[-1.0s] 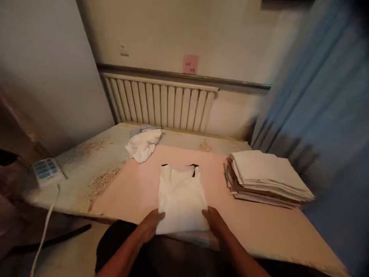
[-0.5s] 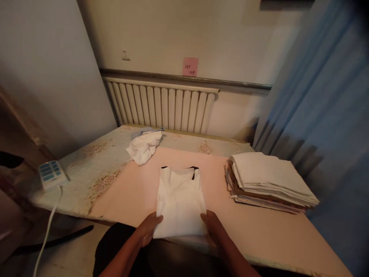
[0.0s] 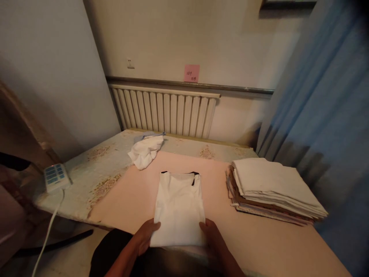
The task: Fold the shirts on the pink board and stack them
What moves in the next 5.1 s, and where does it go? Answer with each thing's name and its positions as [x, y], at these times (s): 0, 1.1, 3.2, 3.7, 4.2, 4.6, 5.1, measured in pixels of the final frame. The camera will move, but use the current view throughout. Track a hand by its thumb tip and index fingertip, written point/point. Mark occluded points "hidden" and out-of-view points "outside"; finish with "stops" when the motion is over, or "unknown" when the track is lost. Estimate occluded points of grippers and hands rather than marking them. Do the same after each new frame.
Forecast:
left hand: [163, 223]/[168, 219] [163, 223]/[168, 221] [162, 220]/[164, 222] [183, 217]/[185, 204] [186, 218]/[188, 205] stops

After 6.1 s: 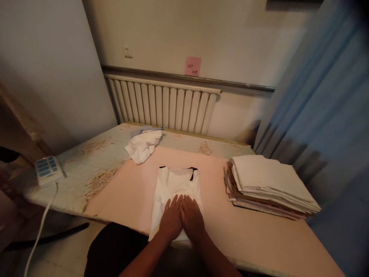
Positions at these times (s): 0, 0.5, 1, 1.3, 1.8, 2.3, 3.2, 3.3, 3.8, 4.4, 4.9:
left hand: [181, 212]/[186, 198] [179, 213]/[185, 200] [177, 212]/[179, 198] [173, 209]/[175, 196] [171, 201]/[173, 190] [168, 194]/[170, 186] [178, 209]/[182, 197] [178, 209]/[182, 198] [176, 210]/[180, 197] [170, 212]/[175, 200] [175, 228]/[180, 212]
right hand: [183, 210]/[180, 198] [182, 210]/[181, 199] [182, 211]/[181, 200] [182, 211]/[181, 200] [183, 211]/[181, 199] [184, 211]/[180, 198] [186, 205]/[184, 193] [186, 205]/[183, 192] [185, 207]/[182, 194] [173, 234]/[171, 214] [187, 240]/[184, 221]

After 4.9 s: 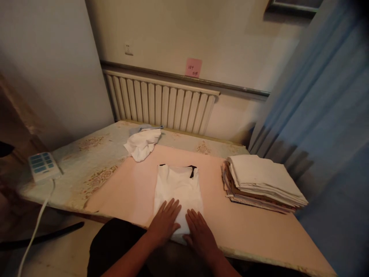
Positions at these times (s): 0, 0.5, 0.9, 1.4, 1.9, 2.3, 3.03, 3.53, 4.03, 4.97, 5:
white shirt with black trim: [178, 199] [178, 199] [179, 200] [178, 200] [177, 194] [177, 197] [181, 212] [181, 194] stops
left hand: [176, 222]/[182, 207] [169, 229]/[178, 217] [154, 227]/[167, 216] [154, 215]/[165, 203] [158, 206]/[165, 196] [158, 206]/[166, 195] [158, 218]/[162, 219] [164, 188]/[161, 194] [162, 191]/[162, 195] [189, 193]/[188, 184] [188, 193]/[188, 184]
right hand: [188, 234]/[185, 216] [196, 231]/[187, 217] [201, 227]/[192, 216] [197, 214]/[190, 205] [195, 202]/[190, 194] [194, 205]/[188, 198] [199, 218]/[195, 219] [200, 195]/[200, 200] [204, 196]/[202, 200] unknown

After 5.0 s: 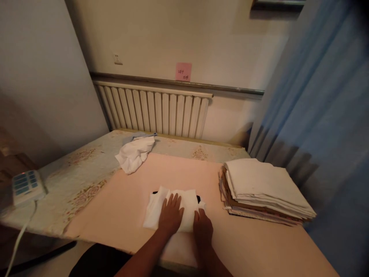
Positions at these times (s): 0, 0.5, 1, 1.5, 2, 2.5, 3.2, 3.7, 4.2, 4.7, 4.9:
left hand: [181, 208]/[181, 197] [181, 208]/[181, 197] [178, 210]/[182, 198] [176, 208]/[179, 198] [167, 206]/[168, 196] [165, 204]/[166, 194] [164, 202]/[163, 192] [163, 199]/[162, 190] [162, 196]/[162, 188] [168, 195]/[169, 185] [179, 205]/[181, 195]

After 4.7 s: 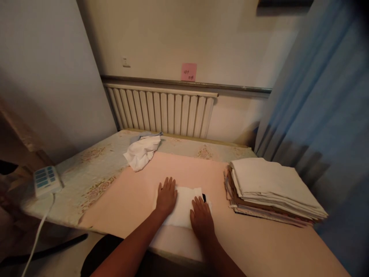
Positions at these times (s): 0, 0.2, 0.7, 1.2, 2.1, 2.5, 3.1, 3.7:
left hand: [175, 191]/[175, 181] [186, 201]/[186, 192] [187, 204]/[189, 195] [187, 201]/[187, 190] [171, 195]/[170, 186] [176, 197]/[176, 187] [186, 207]/[187, 197] [184, 207]/[187, 197]
right hand: [194, 210]/[192, 202] [193, 210]/[192, 202] [193, 210]/[192, 202] [194, 211]/[192, 201] [194, 211]/[192, 202] [194, 211]/[192, 202] [200, 213]/[197, 203] [186, 207]/[183, 197]

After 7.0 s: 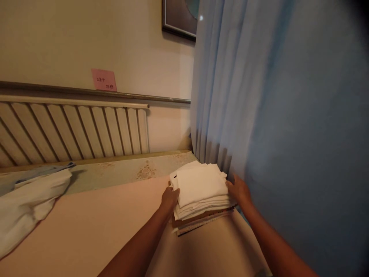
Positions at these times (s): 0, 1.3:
white shirt with black trim: [199, 183] [196, 190]
left hand: [181, 189]/[178, 186] [187, 207]/[184, 193]
right hand: [227, 180]/[229, 174] [202, 187]/[197, 181]

